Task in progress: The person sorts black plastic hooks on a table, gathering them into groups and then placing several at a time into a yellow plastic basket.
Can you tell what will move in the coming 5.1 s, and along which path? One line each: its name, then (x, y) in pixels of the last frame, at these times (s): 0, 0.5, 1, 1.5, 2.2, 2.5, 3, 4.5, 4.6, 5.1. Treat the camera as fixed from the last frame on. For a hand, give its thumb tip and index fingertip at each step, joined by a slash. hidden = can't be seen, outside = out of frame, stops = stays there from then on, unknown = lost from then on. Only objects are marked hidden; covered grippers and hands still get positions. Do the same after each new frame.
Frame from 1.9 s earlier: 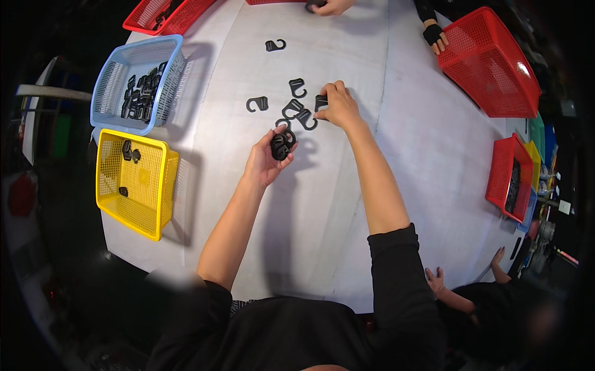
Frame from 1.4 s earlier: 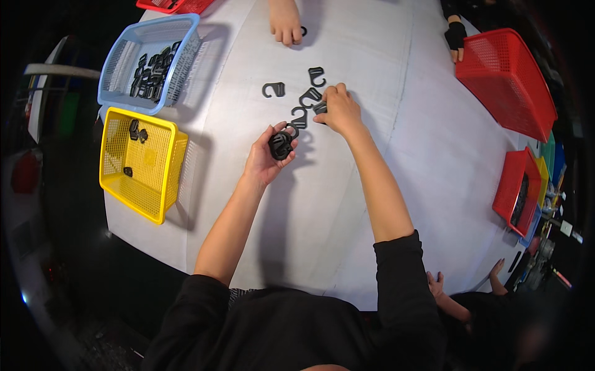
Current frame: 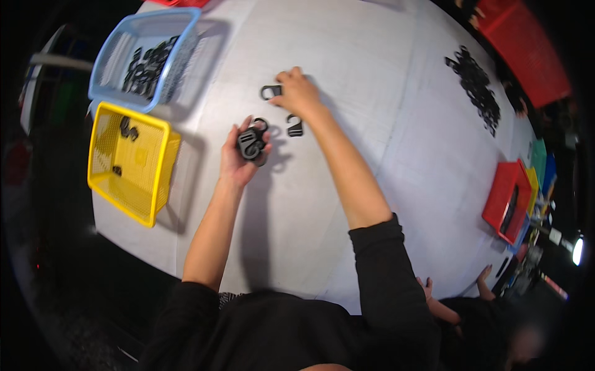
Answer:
bunch of black plastic hooks: (251, 143) (240, 142) (249, 125) hidden hidden hidden hidden hidden hidden hidden
left hand: (232, 128)/(248, 119) (223, 129)/(236, 119) (233, 102)/(251, 95) outside/(301, 7) (234, 270)/(235, 260) (286, 277)/(291, 266) (181, 242)/(175, 230) (222, 242)/(206, 240) (224, 243)/(208, 241) (226, 249)/(211, 250)
right hand: (270, 104)/(276, 83) (275, 132)/(278, 107) (293, 139)/(296, 124) (357, 47)/(373, 36) (327, 276)/(336, 269) (329, 244)/(338, 234) (314, 279)/(330, 275) (369, 277)/(380, 270) stops

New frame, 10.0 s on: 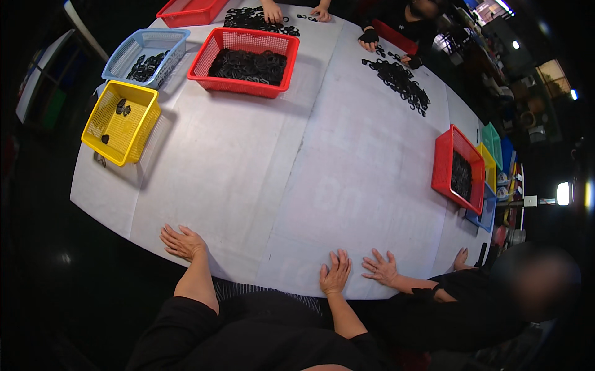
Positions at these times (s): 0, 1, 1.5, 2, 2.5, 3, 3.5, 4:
red plastic basket of black hooks: (244, 62) (244, 62) (244, 62) (244, 62) (244, 62) (248, 68) (345, 144) (339, 162)

